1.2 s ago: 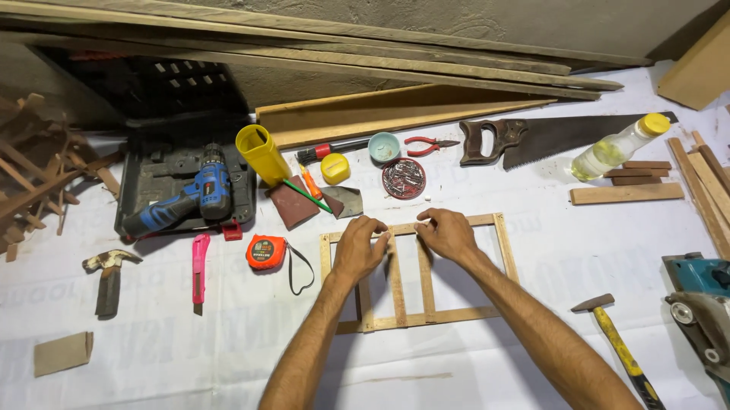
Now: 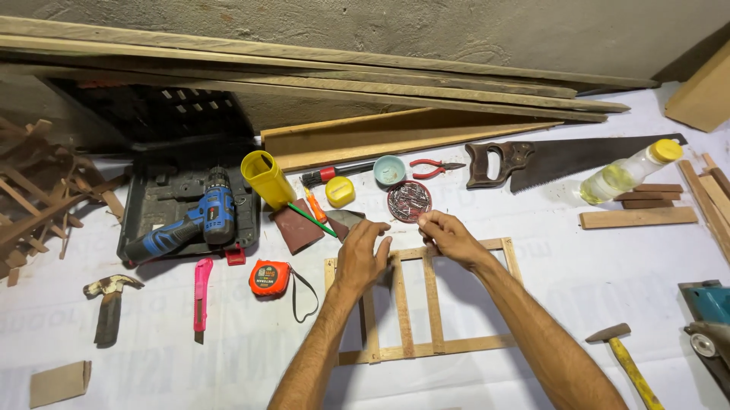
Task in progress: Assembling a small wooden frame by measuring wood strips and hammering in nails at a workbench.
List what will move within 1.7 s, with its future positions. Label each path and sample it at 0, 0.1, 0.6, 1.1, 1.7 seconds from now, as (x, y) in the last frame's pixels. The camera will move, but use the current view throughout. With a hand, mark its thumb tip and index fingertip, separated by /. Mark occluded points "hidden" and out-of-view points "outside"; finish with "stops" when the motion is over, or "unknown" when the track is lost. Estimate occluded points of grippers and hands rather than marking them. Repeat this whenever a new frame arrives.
small metal nail: (417, 224) (407, 235) (406, 293) (380, 316) hidden
left hand: (389, 240)/(386, 228) (393, 247)/(390, 232) (403, 298)/(396, 294) (380, 320)/(375, 319) (363, 363)/(356, 362)
right hand: (420, 222)/(420, 230) (419, 230)/(422, 242) (411, 282)/(413, 298) (431, 304)/(431, 313) (435, 363)/(432, 340)

